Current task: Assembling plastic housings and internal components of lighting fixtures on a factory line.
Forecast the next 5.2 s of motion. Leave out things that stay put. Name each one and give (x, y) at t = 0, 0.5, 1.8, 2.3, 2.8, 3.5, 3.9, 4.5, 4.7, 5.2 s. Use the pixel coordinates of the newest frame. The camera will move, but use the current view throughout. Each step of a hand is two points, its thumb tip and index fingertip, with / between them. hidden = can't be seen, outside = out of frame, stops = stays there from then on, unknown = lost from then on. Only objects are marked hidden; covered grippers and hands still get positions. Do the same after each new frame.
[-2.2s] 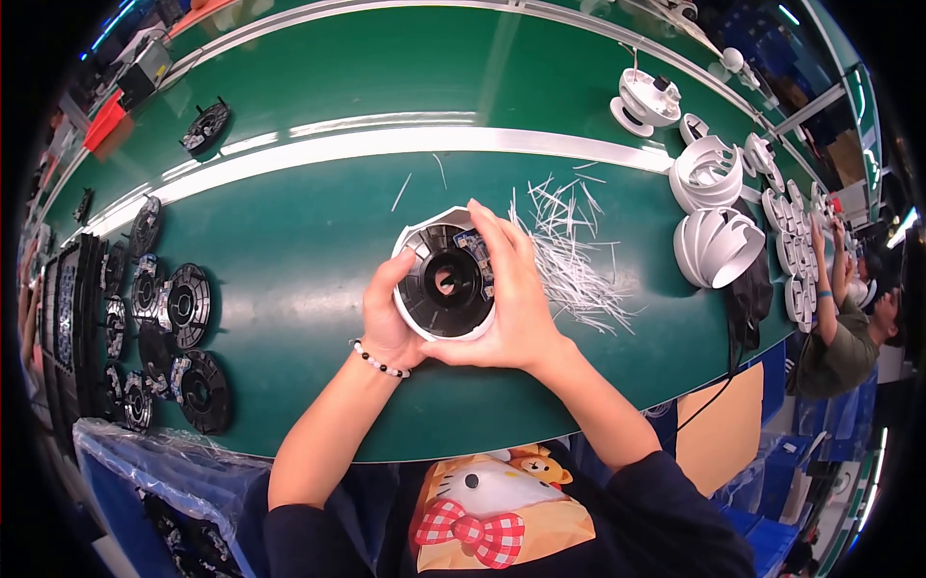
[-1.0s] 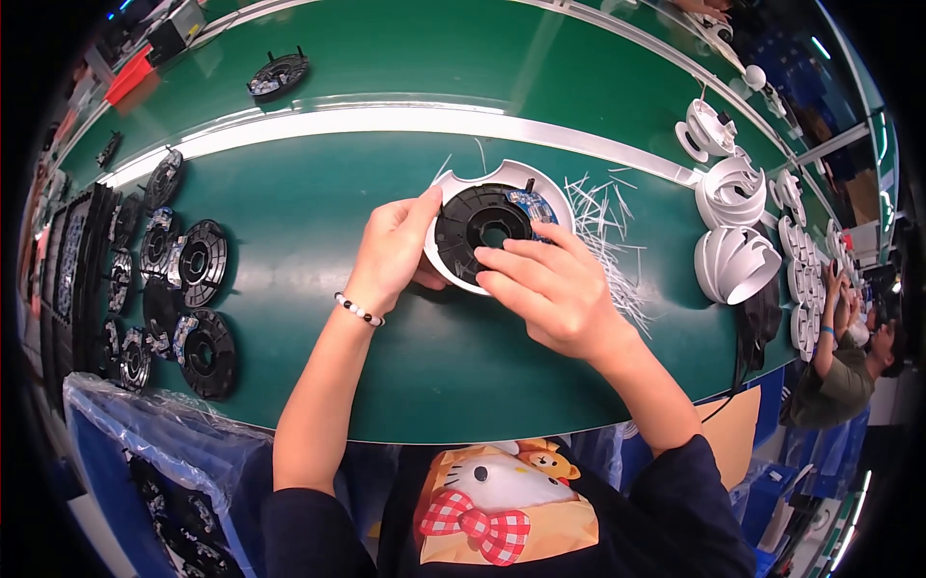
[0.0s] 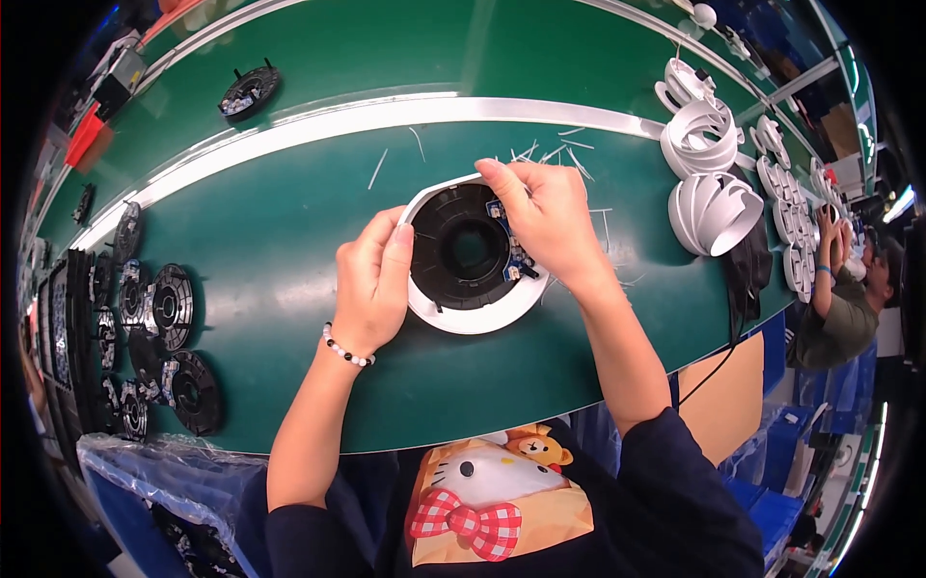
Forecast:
white plastic housing ring: (475, 254) (469, 261) (439, 211) (440, 202) (446, 203) (470, 292) (466, 284) (497, 234) (474, 229) (492, 293)
black disc with circuit board: (469, 247) (462, 255) (435, 215) (439, 208) (440, 197) (467, 257) (478, 245) (490, 231) (469, 223) (489, 257)
left hand: (408, 226)/(422, 216) (410, 231)/(423, 226) (359, 198)/(404, 214) (369, 198)/(398, 212) (385, 246)/(374, 205) (472, 329)/(432, 250) (466, 311)/(431, 252) (478, 271)/(454, 226) (445, 256)/(421, 216) (505, 338)/(463, 258)
right hand: (480, 164)/(499, 201) (479, 183)/(488, 209) (494, 174)/(478, 166) (478, 202)/(474, 248) (512, 185)/(486, 200) (467, 323)/(511, 226) (455, 299)/(509, 239) (525, 169)/(528, 194) (525, 182)/(521, 199) (476, 297)/(530, 229)

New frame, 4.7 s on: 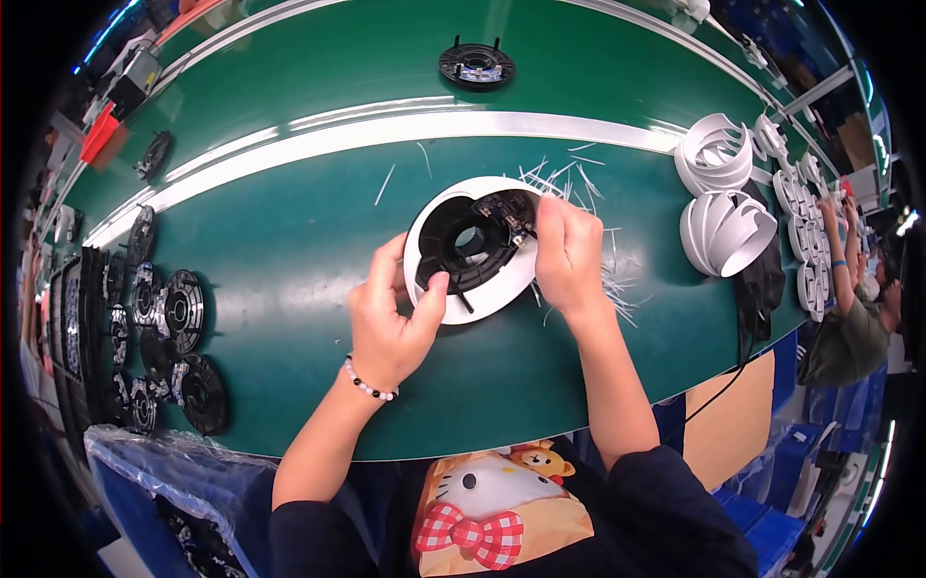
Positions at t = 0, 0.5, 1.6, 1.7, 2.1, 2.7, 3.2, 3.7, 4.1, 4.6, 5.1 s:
white plastic housing ring: (475, 250) (493, 313) (452, 341) (453, 342) (462, 350) (450, 181) (604, 81) stops
black disc with circuit board: (472, 241) (490, 278) (446, 300) (447, 300) (454, 310) (450, 174) (604, 81) stops
black disc with circuit board: (476, 66) (476, 66) (476, 66) (476, 66) (476, 66) (476, 66) (476, 66) (669, 99) (614, 105) (389, 205) (346, 200)
white plastic housing ring: (747, 238) (747, 238) (747, 238) (747, 238) (747, 238) (747, 238) (747, 238) (747, 238) (752, 248) (484, 363) (457, 334)
left hand: (445, 276)/(422, 236) (500, 362)/(459, 283) (461, 408)/(395, 303) (456, 413)/(393, 304) (466, 418)/(407, 314) (391, 114)/(400, 147) (497, 26)/outside (607, 73)/(595, 56) (510, 88)/(507, 69) (349, 219)/(336, 192) (351, 230)/(317, 199)
right hand: (527, 202)/(525, 217) (472, 321)/(528, 255) (447, 349)/(496, 275) (446, 339)/(494, 277) (461, 349)/(503, 287) (590, 248)/(630, 193) (732, 280)/(771, 269) (748, 268)/(784, 258) (783, 254)/(786, 252) (527, 325)/(531, 316) (450, 394)/(453, 269)

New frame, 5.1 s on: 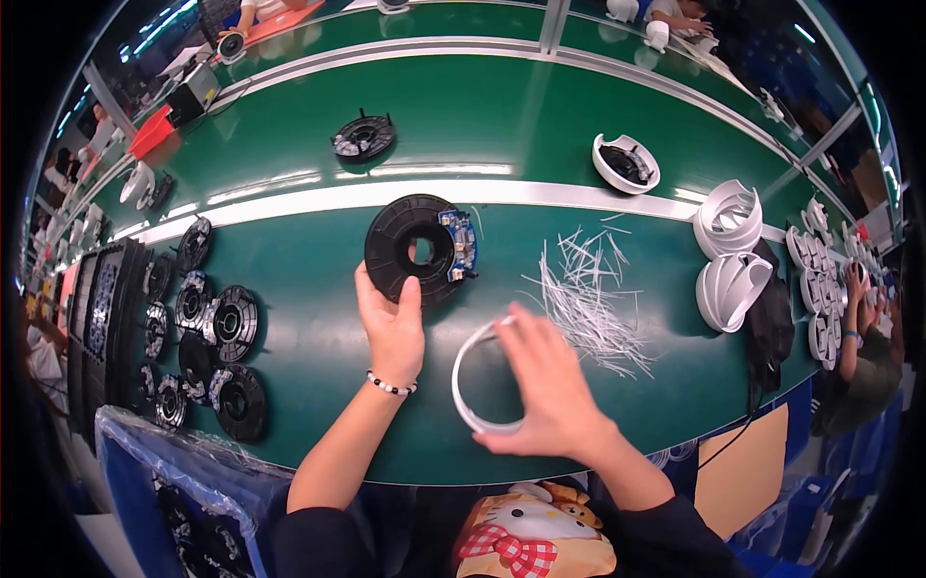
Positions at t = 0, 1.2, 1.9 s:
black disc with circuit board: (420, 250) (490, 335) (531, 185)
white plastic housing ring: (499, 376) (477, 342) (541, 184)
left hand: (414, 277)/(385, 245) (417, 276)/(499, 287) (524, 143)/(542, 152)
right hand: (487, 428)/(502, 319) (477, 402)/(478, 279) (713, 296)/(733, 291)

